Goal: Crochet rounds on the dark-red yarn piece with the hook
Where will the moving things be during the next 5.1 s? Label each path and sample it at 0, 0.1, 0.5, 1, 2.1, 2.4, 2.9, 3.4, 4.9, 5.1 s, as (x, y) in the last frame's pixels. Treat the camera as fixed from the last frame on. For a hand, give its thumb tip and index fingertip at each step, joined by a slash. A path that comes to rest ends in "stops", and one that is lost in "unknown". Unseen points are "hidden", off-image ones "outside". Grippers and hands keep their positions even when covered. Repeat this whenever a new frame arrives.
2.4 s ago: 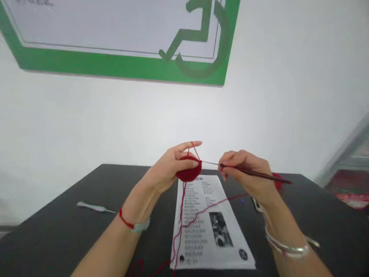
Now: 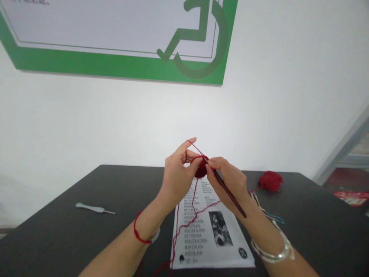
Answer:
dark-red round crochet piece: (201, 168) (201, 166) (199, 168) (197, 163) (201, 168) (201, 171) (192, 169) (188, 176) (198, 169) (198, 168)
crochet hook with dark wooden handle: (223, 185) (227, 179) (216, 184) (233, 183) (233, 167) (217, 187) (239, 170) (245, 174) (241, 172) (239, 179)
left hand: (202, 157)/(196, 139) (203, 158)/(196, 138) (206, 158)/(199, 140) (197, 157)/(196, 137) (205, 159)/(200, 140) (210, 162)/(206, 145) (201, 161)/(200, 145) (200, 170)/(205, 155) (204, 160)/(201, 146) (203, 159)/(200, 146)
right hand: (208, 168)/(207, 174) (208, 167)/(207, 170) (206, 170)/(203, 175) (211, 169)/(213, 170) (215, 158)/(218, 163) (206, 169)/(205, 174) (218, 165)/(223, 166) (221, 173)/(227, 174) (219, 162)/(223, 168) (216, 166)/(219, 170)

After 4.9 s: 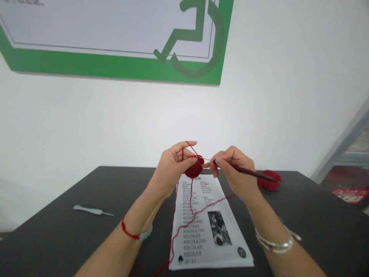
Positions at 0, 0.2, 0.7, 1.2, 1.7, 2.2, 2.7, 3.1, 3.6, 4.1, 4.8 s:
dark-red round crochet piece: (194, 167) (194, 166) (197, 169) (194, 163) (190, 161) (198, 166) (194, 167) (187, 170) (181, 176) (197, 167) (196, 166)
crochet hook with dark wooden handle: (238, 168) (236, 176) (221, 181) (231, 168) (230, 182) (232, 166) (233, 165) (240, 169) (239, 169) (232, 160) (240, 173)
left hand: (201, 158)/(198, 144) (200, 157)/(197, 144) (206, 162)/(202, 147) (196, 155)/(194, 137) (190, 155)/(195, 140) (206, 160)/(201, 141) (199, 159)/(198, 142) (197, 162)/(200, 146) (192, 173)/(202, 160) (204, 161)/(202, 144) (201, 158)/(199, 143)
right hand: (215, 160)/(220, 165) (212, 164)/(216, 168) (203, 169)/(202, 174) (210, 162)/(214, 166) (206, 169)/(208, 171) (211, 159)/(215, 162) (214, 161)/(220, 162) (215, 167)/(221, 167) (218, 173)/(226, 172) (215, 154)/(219, 160) (215, 164)/(219, 167)

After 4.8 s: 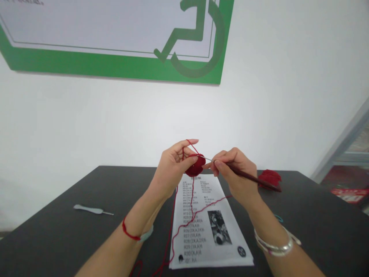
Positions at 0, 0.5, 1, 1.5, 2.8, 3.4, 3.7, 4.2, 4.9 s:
dark-red round crochet piece: (195, 165) (198, 169) (194, 161) (188, 160) (197, 169) (198, 171) (190, 167) (186, 174) (197, 163)
crochet hook with dark wooden handle: (239, 172) (222, 180) (230, 167) (232, 180) (229, 161) (230, 174) (238, 167) (243, 168) (231, 159)
left hand: (201, 158)/(199, 142) (206, 162)/(204, 145) (198, 155)/(196, 138) (190, 155)/(198, 140) (205, 160)/(199, 138) (207, 161)/(203, 144) (201, 159)/(197, 141) (199, 170)/(202, 152) (203, 156)/(197, 140)
right hand: (214, 164)/(219, 167) (205, 167)/(205, 172) (210, 160)/(213, 164) (209, 168)/(212, 172) (214, 154)/(218, 162) (210, 163)/(211, 166) (216, 161)/(222, 163) (219, 171)/(227, 171) (216, 151)/(219, 158)

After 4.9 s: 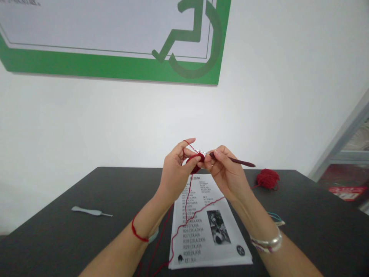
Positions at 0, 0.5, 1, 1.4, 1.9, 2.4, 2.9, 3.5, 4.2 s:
dark-red round crochet piece: (195, 163) (195, 168) (194, 168) (196, 172) (193, 167) (191, 164) (197, 169) (188, 165) (180, 174)
crochet hook with dark wooden handle: (229, 159) (235, 161) (239, 167) (219, 183) (210, 187) (231, 182) (230, 168) (233, 165) (238, 169)
left hand: (201, 157)/(195, 140) (202, 160)/(196, 141) (202, 160)/(195, 141) (203, 162)/(196, 143) (198, 158)/(191, 139) (190, 159)/(197, 142) (205, 163)/(201, 141) (197, 159)/(195, 142) (191, 170)/(200, 157)
right hand: (214, 151)/(217, 158) (216, 155)/(222, 161) (215, 159)/(221, 165) (203, 171)/(204, 178) (198, 170)/(196, 179) (208, 171)/(209, 177) (208, 159)/(212, 164) (212, 160)/(218, 162) (215, 172)/(223, 172)

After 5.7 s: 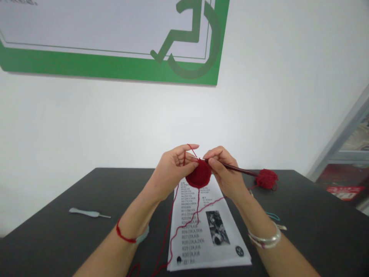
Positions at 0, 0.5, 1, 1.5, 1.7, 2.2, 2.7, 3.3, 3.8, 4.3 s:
dark-red round crochet piece: (198, 174) (197, 174) (199, 173) (197, 172) (198, 172) (195, 168) (193, 166) (195, 167) stops
crochet hook with dark wooden handle: (229, 167) (224, 168) (225, 166) (236, 159) (239, 163) (228, 186) (211, 190) (216, 178) (215, 190) (244, 165)
left hand: (202, 164)/(200, 148) (202, 163)/(200, 150) (202, 162)/(201, 150) (201, 163)/(198, 149) (201, 162)/(197, 148) (196, 159)/(193, 145) (195, 158)/(190, 143) (200, 159)/(195, 141) (197, 158)/(191, 140) (195, 163)/(206, 150)
right hand: (207, 160)/(208, 161) (202, 166)/(205, 163) (206, 164)/(209, 161) (214, 159)/(218, 161) (215, 161)/(218, 163) (206, 170)/(206, 178) (199, 172)/(196, 177) (202, 168)/(200, 167) (203, 173)/(197, 178) (218, 155)/(229, 169)

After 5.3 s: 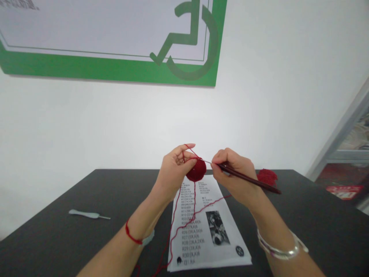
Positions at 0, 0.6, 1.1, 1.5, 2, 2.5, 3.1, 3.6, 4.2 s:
dark-red round crochet piece: (196, 169) (192, 165) (193, 169) (192, 168) (189, 162) (187, 162) (185, 162) (185, 163) (188, 164)
crochet hook with dark wooden handle: (239, 175) (220, 182) (219, 173) (208, 184) (210, 186) (218, 184) (214, 190) (222, 181) (218, 186)
left hand: (199, 161)/(196, 147) (192, 158)/(187, 142) (197, 160)/(193, 144) (198, 159)/(190, 141) (188, 155)/(187, 137) (184, 155)/(191, 140) (181, 157)/(191, 143) (182, 158)/(191, 145) (187, 156)/(188, 143)
right hand: (212, 167)/(217, 170) (201, 167)/(200, 172) (200, 165)/(200, 166) (197, 166)/(195, 172) (199, 170)/(198, 176) (203, 170)/(202, 178) (198, 174)/(195, 182) (201, 171)/(201, 178) (200, 169)/(199, 177)

